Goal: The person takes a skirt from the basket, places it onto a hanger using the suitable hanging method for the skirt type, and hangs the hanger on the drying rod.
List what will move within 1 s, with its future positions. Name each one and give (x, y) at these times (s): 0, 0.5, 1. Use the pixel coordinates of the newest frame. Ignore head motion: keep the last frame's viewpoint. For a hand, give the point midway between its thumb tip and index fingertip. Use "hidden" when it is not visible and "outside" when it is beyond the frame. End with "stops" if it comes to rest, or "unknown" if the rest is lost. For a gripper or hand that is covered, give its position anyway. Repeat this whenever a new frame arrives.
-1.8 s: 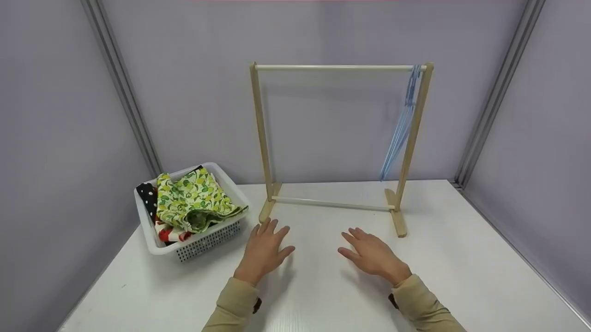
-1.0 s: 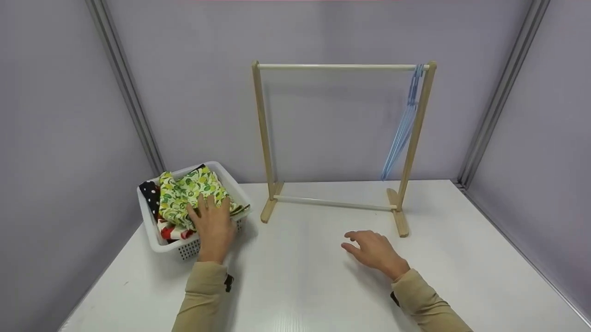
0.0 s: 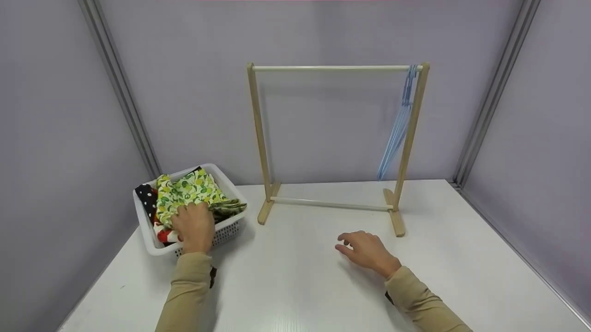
green and yellow lemon-print skirt: (193, 196) (206, 190) (224, 184)
left hand: (204, 212) (196, 190) (213, 182)

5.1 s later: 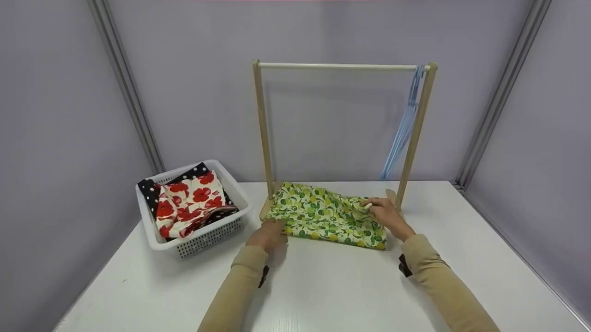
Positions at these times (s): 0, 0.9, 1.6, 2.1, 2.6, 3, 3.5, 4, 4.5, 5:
green and yellow lemon-print skirt: (325, 217) (327, 221) (330, 230) (329, 233) (326, 230) stops
left hand: (284, 229) (293, 241) (298, 241) (293, 251) (292, 255) (294, 250) (308, 256) (310, 260) stops
right hand: (365, 207) (370, 217) (357, 232) (356, 236) (351, 227) (349, 234) (350, 230) (353, 233) (356, 232) (375, 199)

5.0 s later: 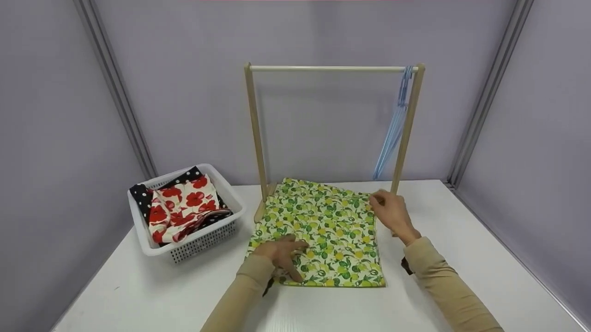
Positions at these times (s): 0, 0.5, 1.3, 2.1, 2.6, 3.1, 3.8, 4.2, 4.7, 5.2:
light blue wire hanger: hidden hidden (397, 127) (394, 118) (378, 116) (381, 110) (366, 129) (388, 129) (365, 156) (373, 192)
right hand: (367, 199) (395, 166) (377, 155) (393, 145) (383, 147) (386, 140) (385, 151) (398, 156) (389, 174) (371, 201)

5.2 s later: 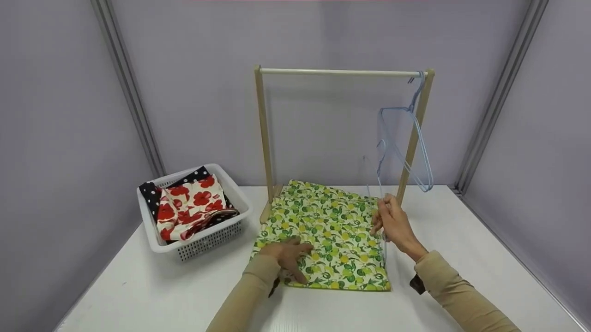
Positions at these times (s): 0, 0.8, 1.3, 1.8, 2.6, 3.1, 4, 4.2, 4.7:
green and yellow lemon-print skirt: (323, 236) (323, 236) (323, 236) (323, 236) (308, 219) (309, 216) (316, 224) (318, 226) (321, 234)
light blue wire hanger: (380, 196) (384, 214) (392, 221) (392, 224) (396, 229) (390, 225) (374, 229) (369, 229) (366, 227)
left hand: (308, 264) (311, 264) (332, 266) (356, 279) (326, 216) (307, 205) (352, 237) (359, 246) (365, 266)
right hand: (377, 204) (379, 207) (393, 208) (393, 204) (398, 203) (393, 198) (369, 200) (366, 201) (364, 199)

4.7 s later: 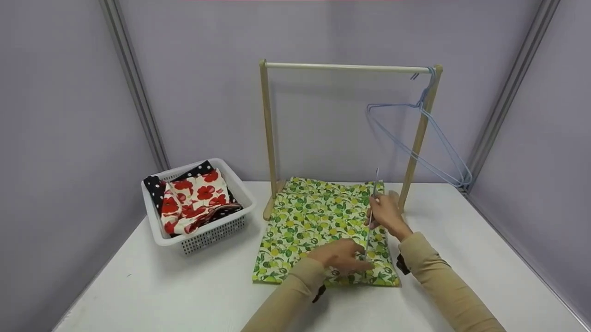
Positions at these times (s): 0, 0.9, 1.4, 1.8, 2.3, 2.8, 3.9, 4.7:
green and yellow lemon-print skirt: (324, 230) (324, 231) (323, 230) (327, 234) (338, 237) (337, 237) (334, 233) (333, 230)
light blue wire hanger: (369, 224) (361, 227) (360, 229) (345, 227) (320, 227) (322, 227) (319, 219) (323, 211)
left hand: (368, 263) (360, 210) (362, 205) (348, 201) (325, 202) (320, 198) (319, 196) (322, 190)
right hand: (368, 196) (375, 226) (374, 221) (375, 209) (386, 207) (379, 211) (382, 224) (379, 231)

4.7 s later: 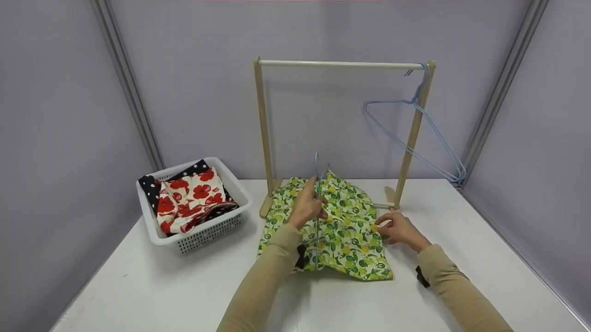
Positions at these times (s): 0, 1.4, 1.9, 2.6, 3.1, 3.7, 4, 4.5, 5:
green and yellow lemon-print skirt: (329, 227) (330, 222) (329, 224) (330, 218) (336, 203) (349, 195) (353, 186) (359, 170) (364, 164)
light blue wire hanger: (319, 207) (328, 193) (334, 188) (344, 173) (356, 164) (365, 151) (372, 140) (382, 121) (388, 112)
left hand: (317, 187) (328, 169) (333, 167) (327, 192) (341, 222) (349, 249) (346, 250) (355, 234) (361, 225)
right hand: (375, 226) (335, 233) (332, 241) (345, 221) (355, 211) (364, 197) (370, 187) (380, 173) (386, 156)

